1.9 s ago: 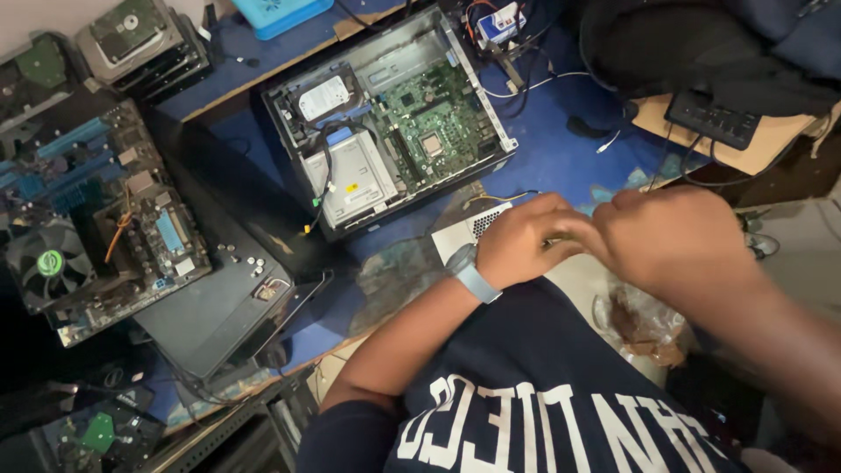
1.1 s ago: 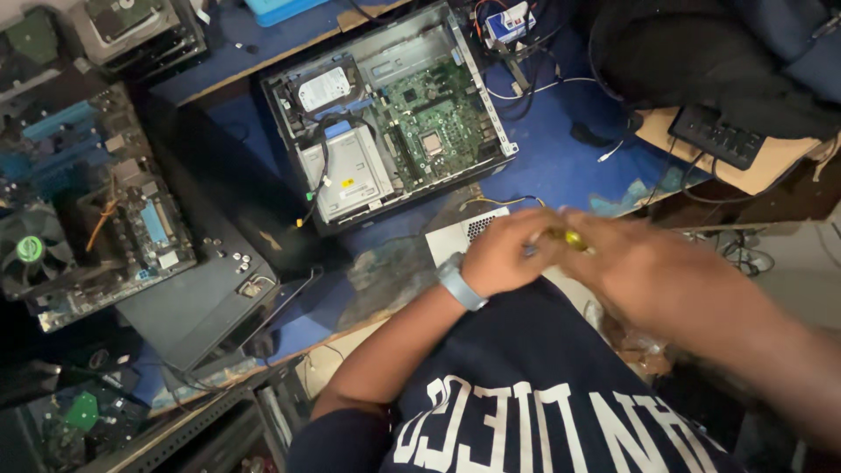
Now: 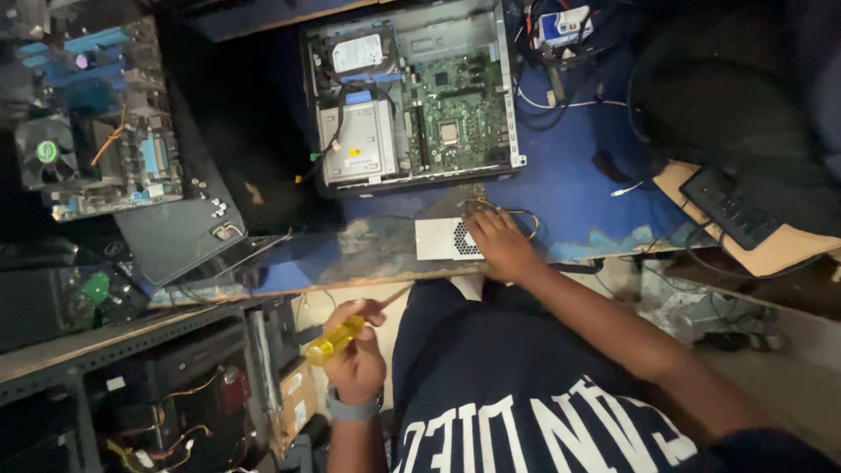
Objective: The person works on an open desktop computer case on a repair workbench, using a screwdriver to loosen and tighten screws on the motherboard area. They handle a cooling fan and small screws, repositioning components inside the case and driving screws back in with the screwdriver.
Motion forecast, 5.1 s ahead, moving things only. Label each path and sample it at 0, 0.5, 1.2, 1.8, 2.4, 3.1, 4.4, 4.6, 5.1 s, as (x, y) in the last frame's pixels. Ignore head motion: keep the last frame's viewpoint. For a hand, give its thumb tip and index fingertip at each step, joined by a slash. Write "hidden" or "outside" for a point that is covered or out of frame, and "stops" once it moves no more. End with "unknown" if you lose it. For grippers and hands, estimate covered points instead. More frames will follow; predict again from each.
long yellow screwdriver: (352, 327) (404, 242) (404, 206) (456, 246) (453, 265) (522, 224) (503, 238) (507, 238) (515, 226)
silver power supply unit: (451, 238) (540, 217) (592, 134) (589, 141) stops
open desktop computer case: (410, 97) (410, 97) (414, 90) (430, 164) (416, 161) stops
left hand: (368, 326)/(359, 303) (409, 248)/(403, 231) (448, 171)/(436, 164) (465, 253)/(457, 246) (314, 266)/(299, 232) (171, 222)/(159, 211) (356, 194)/(362, 181) (364, 193)/(370, 181) (374, 190)/(376, 178)
right hand: (478, 264)/(463, 215) (537, 249)/(562, 199) (564, 150)/(629, 110) (511, 185)/(519, 158) (504, 272)/(502, 266) (570, 262)/(571, 263) (556, 283)/(559, 285) (558, 282)/(559, 283) (646, 273)/(628, 251)

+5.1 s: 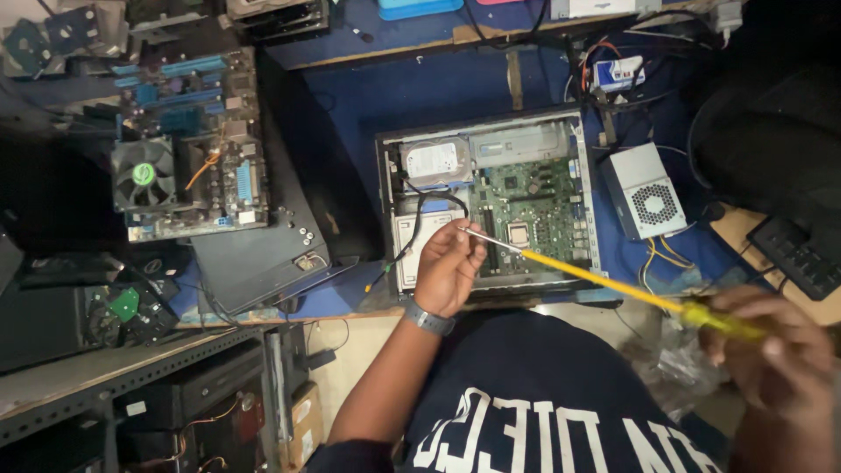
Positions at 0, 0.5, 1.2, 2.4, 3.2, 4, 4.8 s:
long yellow screwdriver: (611, 284) (665, 309) (561, 270) (555, 276) (545, 288) (551, 294) (547, 294)
left hand: (464, 237)/(467, 225) (520, 282)/(528, 275) (509, 270)/(522, 271) (513, 274)/(522, 272) (534, 296)/(539, 275) (553, 310)/(556, 280) (559, 307)/(559, 284)
right hand: (769, 347)/(745, 323) (750, 353)/(755, 324) (572, 278)/(570, 254) (559, 285)/(556, 265) (525, 291)/(552, 282) (547, 309)/(583, 299) (551, 291)/(585, 296)

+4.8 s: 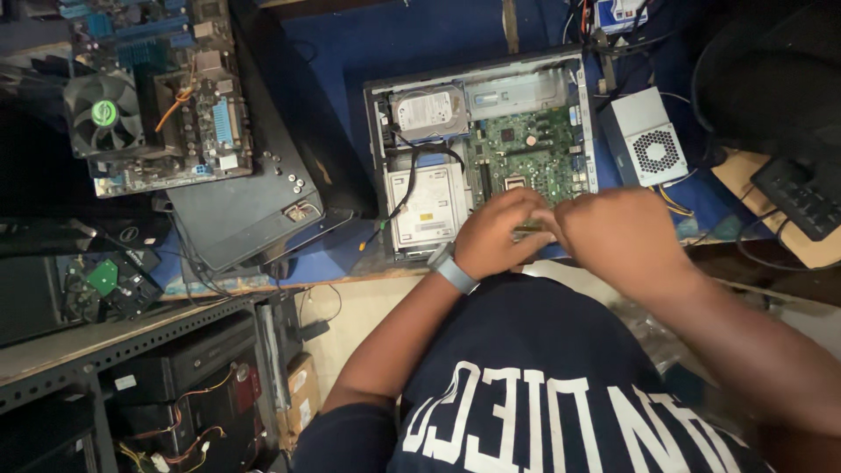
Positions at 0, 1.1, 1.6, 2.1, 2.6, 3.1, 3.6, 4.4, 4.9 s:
long yellow screwdriver: (536, 226) (608, 205) (642, 159) (643, 199) (659, 212) (659, 216) (666, 199) (697, 246) (680, 242)
small metal screw: hidden hidden hidden (470, 151) (497, 140) (510, 139) (519, 127) hidden hidden
left hand: (548, 239)/(549, 216) (286, 186)/(269, 176) (289, 185)/(284, 191) (466, 154)/(471, 146) (491, 143)/(496, 138) (505, 143)/(508, 134) (515, 130)/(517, 123) (561, 192)/(576, 185) (564, 209)/(593, 213)
right hand: (540, 221)/(574, 225) (693, 191)/(682, 187) (784, 211)/(753, 209) (811, 225)/(779, 223) (815, 258)/(782, 251) (815, 259)/(783, 256) (825, 221)/(784, 231) (810, 288)/(783, 307) (736, 245)/(738, 228)

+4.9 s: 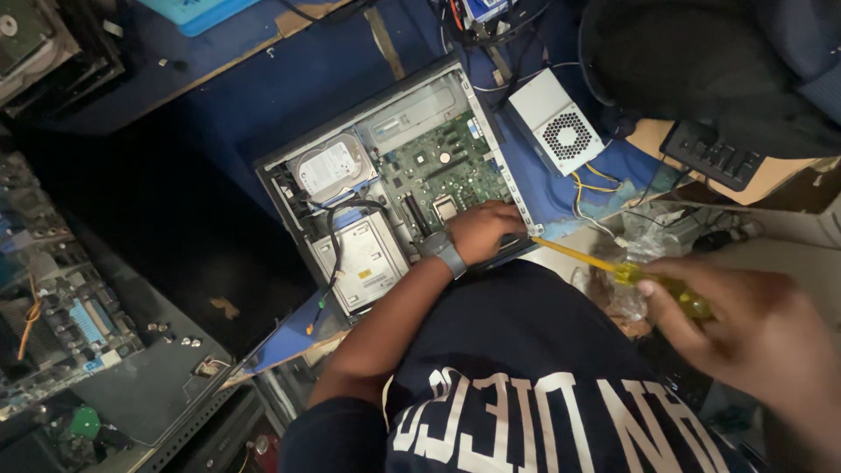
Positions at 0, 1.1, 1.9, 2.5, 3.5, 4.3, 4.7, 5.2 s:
long yellow screwdriver: (605, 265) (558, 246) (552, 246) hidden hidden (575, 274) (568, 265) (491, 307)
left hand: (496, 235)/(525, 231) (482, 218)/(507, 204) (474, 218)/(491, 210) (546, 262)/(562, 234) (567, 272)/(577, 238) (578, 267)/(578, 233) (567, 269)/(566, 245) (471, 331)/(476, 314)
right hand: (644, 295)/(644, 271) (570, 263)/(579, 246) (562, 264)/(575, 248) (561, 300)/(548, 261) (570, 289)/(598, 273) (595, 313)/(580, 276) (618, 296)/(599, 265) (554, 308)/(536, 283)

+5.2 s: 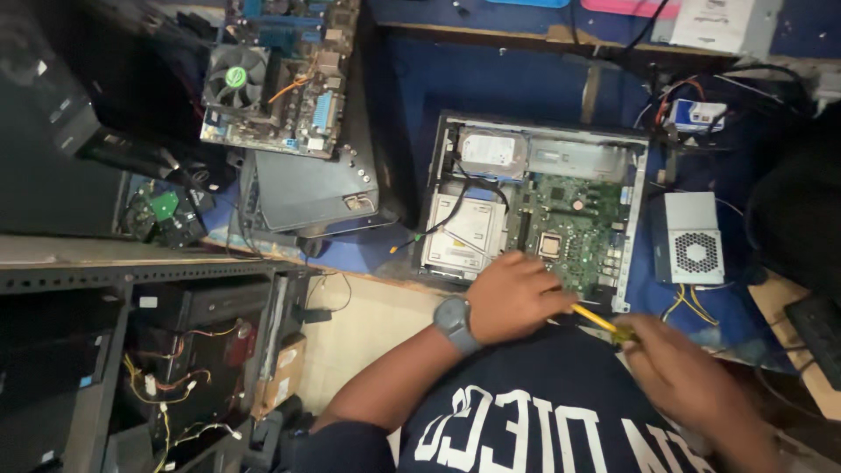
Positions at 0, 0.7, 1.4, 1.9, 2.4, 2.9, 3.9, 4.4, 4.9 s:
long yellow screwdriver: (581, 310) (610, 238) (573, 272) (565, 273) (556, 285) (577, 261) (608, 195) (587, 180) (582, 174)
small metal screw: hidden (361, 168) (458, 188) (478, 194) (472, 199) (455, 183) hidden hidden hidden
left hand: (561, 311)/(578, 299) (368, 168)/(358, 178) (448, 183)/(455, 178) (470, 193)/(480, 189) (468, 200)/(476, 195) (449, 184)/(457, 183) (565, 205)/(568, 200) (555, 197)/(556, 193) (557, 192)/(561, 187)
right hand: (627, 348)/(620, 322) (638, 290)/(637, 300) (617, 315)/(612, 320) (608, 321)/(607, 334) (603, 336)/(598, 347) (651, 318)/(655, 305) (618, 197)/(623, 176) (588, 177)/(594, 155) (580, 172)/(587, 154)

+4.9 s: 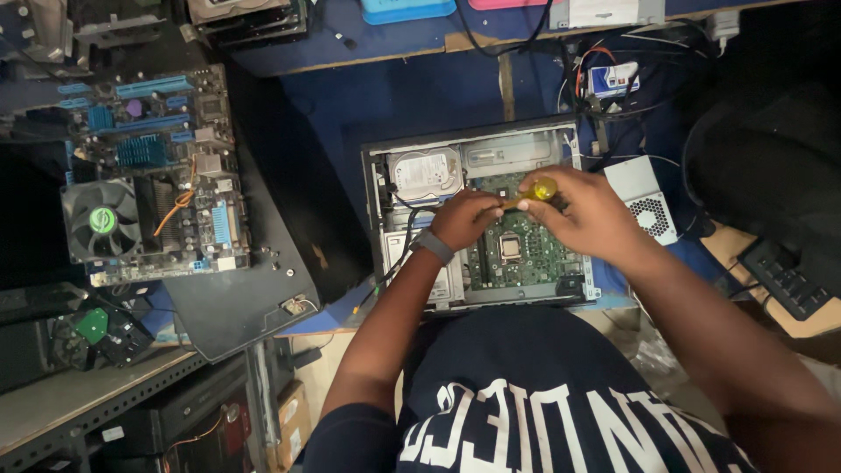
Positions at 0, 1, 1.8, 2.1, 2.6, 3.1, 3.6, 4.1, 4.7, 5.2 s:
long yellow screwdriver: (526, 197) (510, 211) (509, 224) (511, 227) (566, 284) (576, 288) (569, 293) (548, 320) (552, 324) (580, 296)
small metal screw: hidden hidden hidden hidden hidden hidden (327, 300) (424, 288) (424, 277) (412, 235)
left hand: (505, 212)/(508, 204) (513, 224)/(517, 205) (527, 226)/(523, 203) (526, 227)/(519, 192) (553, 284)/(566, 270) (287, 300)/(274, 296) (329, 298)/(323, 299) (414, 288)/(422, 279) (414, 279)/(422, 270) (407, 241)/(411, 234)
right hand: (524, 209)/(526, 187) (510, 227)/(535, 198) (517, 206)/(562, 210) (546, 227)/(532, 211) (602, 325)/(613, 299) (635, 346)/(638, 339) (629, 352)/(622, 341) (617, 383)/(607, 367) (620, 382)/(606, 366) (706, 349)/(691, 327)

